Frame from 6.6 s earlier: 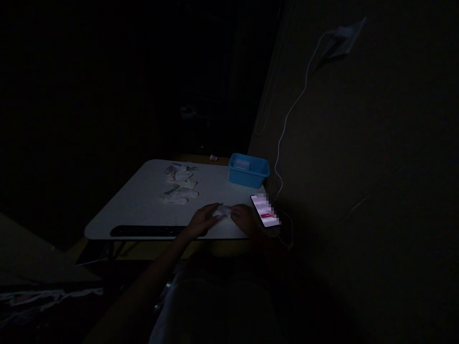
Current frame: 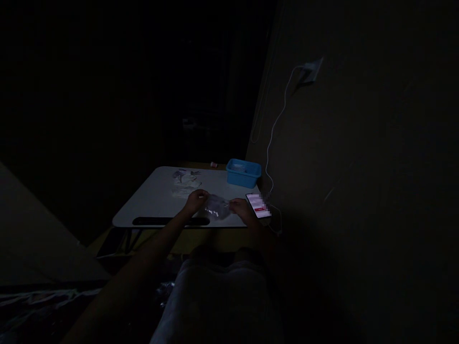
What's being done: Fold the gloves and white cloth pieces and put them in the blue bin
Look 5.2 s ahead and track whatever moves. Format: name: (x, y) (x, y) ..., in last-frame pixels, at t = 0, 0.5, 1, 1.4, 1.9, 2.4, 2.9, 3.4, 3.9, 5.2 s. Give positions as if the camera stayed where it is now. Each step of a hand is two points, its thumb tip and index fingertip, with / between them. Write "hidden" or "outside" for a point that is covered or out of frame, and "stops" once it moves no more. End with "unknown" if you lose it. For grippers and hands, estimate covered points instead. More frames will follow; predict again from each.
clear plastic glove: (217, 206) (219, 211) (222, 210) (215, 209) (220, 184) (223, 205) (222, 205) (222, 204) (224, 207) (218, 203)
left hand: (208, 196)/(208, 197) (212, 187)/(209, 188) (214, 200)/(213, 196) (207, 195)/(203, 196) (210, 176)/(207, 177) (213, 222)/(212, 221) (211, 203)/(208, 200) (211, 211)/(211, 205) (214, 207)/(214, 200) (204, 199)/(199, 194)
right hand: (228, 204)/(229, 206) (227, 203)/(228, 204) (232, 201)/(231, 204) (228, 204)/(230, 207) (234, 181)/(232, 180) (240, 202)/(236, 196) (239, 200)/(237, 195) (242, 195)/(240, 190) (240, 197)/(238, 193) (232, 216)/(227, 209)

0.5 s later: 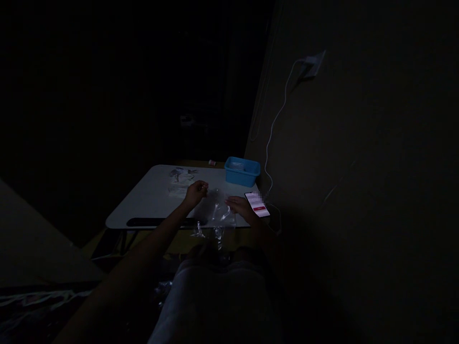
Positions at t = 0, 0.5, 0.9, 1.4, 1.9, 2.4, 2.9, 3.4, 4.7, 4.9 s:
clear plastic glove: (217, 211) (219, 211) (213, 210) (218, 184) (221, 205) (220, 205) (220, 205) (222, 207) (216, 203) (218, 204)
left hand: (210, 186)/(207, 187) (212, 200)/(211, 196) (204, 194)/(200, 196) (208, 175)/(204, 176) (210, 222)/(210, 221) (209, 202)/(206, 199) (208, 212)/(209, 205) (212, 207)/(211, 199) (201, 199)/(197, 194) unknown
right hand: (225, 203)/(226, 203) (231, 200)/(229, 203) (226, 204)/(228, 207) (232, 180)/(230, 179) (239, 202)/(235, 195) (237, 199)/(235, 194) (241, 194)/(239, 189) (238, 197)/(236, 192) (230, 216)/(225, 208) (230, 216)/(225, 208)

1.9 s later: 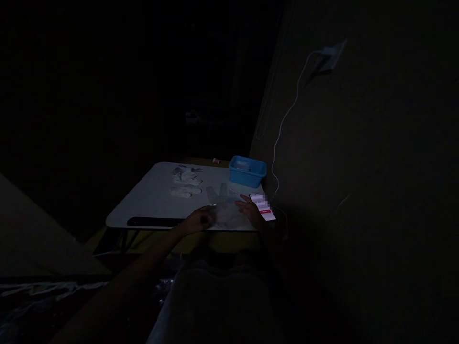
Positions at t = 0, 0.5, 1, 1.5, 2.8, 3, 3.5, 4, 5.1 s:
left hand: (213, 225)/(213, 224) (212, 204)/(209, 200) (211, 214)/(212, 206) (215, 209)/(215, 201) (204, 200)/(200, 194) unknown
right hand: (243, 204)/(239, 196) (242, 202)/(240, 196) (245, 196)/(244, 191) (243, 199)/(241, 194) (234, 218)/(229, 210) stops

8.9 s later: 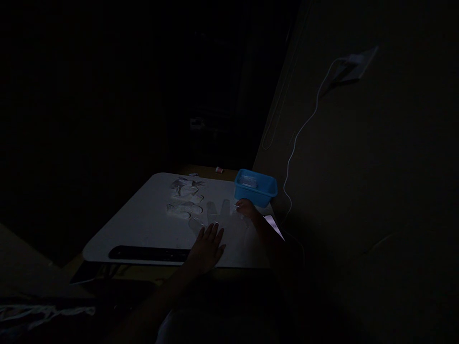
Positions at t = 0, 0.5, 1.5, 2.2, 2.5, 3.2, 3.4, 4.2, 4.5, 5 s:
left hand: (224, 246)/(223, 231) (224, 246)/(224, 230) (224, 246)/(224, 230) (224, 246)/(223, 231) (223, 247)/(223, 231) (223, 246)/(223, 230) (223, 246)/(224, 229) (235, 232)/(232, 223) (233, 232)/(230, 225) (235, 230)/(230, 228)
right hand: (238, 209)/(235, 207) (237, 219)/(232, 214) (229, 210)/(221, 202) (254, 222)/(249, 212) (248, 216)/(243, 212) (245, 230)/(244, 212) (244, 230)/(244, 212) (245, 229)/(244, 214) (248, 228)/(249, 213) (250, 228)/(251, 214)

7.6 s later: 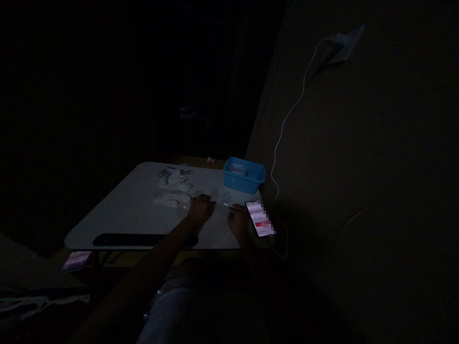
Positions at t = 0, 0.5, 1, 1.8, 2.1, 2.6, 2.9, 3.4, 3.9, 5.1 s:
clear plastic glove: (218, 205) (210, 208) (211, 206) (216, 206) (211, 208) (208, 209) stops
left hand: (214, 207)/(215, 204) (181, 210)/(174, 215) (189, 206)/(185, 212) (207, 204)/(205, 201) (193, 213)/(193, 209) (192, 224)/(193, 218) (193, 226)/(195, 222) (191, 218)/(195, 214) (189, 221)/(197, 213) (191, 228)/(198, 214)
right hand: (231, 214)/(227, 209) (232, 214)/(228, 209) (232, 214)/(227, 210) (232, 215)/(227, 209) (232, 215)/(227, 210) (215, 224)/(210, 217) stops

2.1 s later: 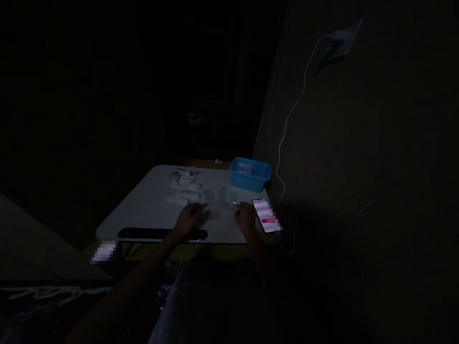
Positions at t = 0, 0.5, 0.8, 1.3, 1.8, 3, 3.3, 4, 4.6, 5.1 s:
left hand: (202, 210)/(202, 206) (202, 220)/(202, 215) (202, 222)/(204, 218) (201, 215)/(204, 211) (199, 217)/(206, 210) (201, 224)/(207, 212) (199, 225)/(206, 211) (199, 222)/(205, 211) (199, 223)/(205, 211) (197, 215)/(202, 208)
right hand: (239, 212)/(235, 207) (222, 220)/(217, 214) (224, 218)/(219, 214) (224, 218)/(220, 213) (225, 218)/(221, 212) (223, 219)/(220, 212) (225, 218)/(222, 210) (225, 219)/(221, 214) (222, 217)/(221, 209) (239, 215)/(232, 208)

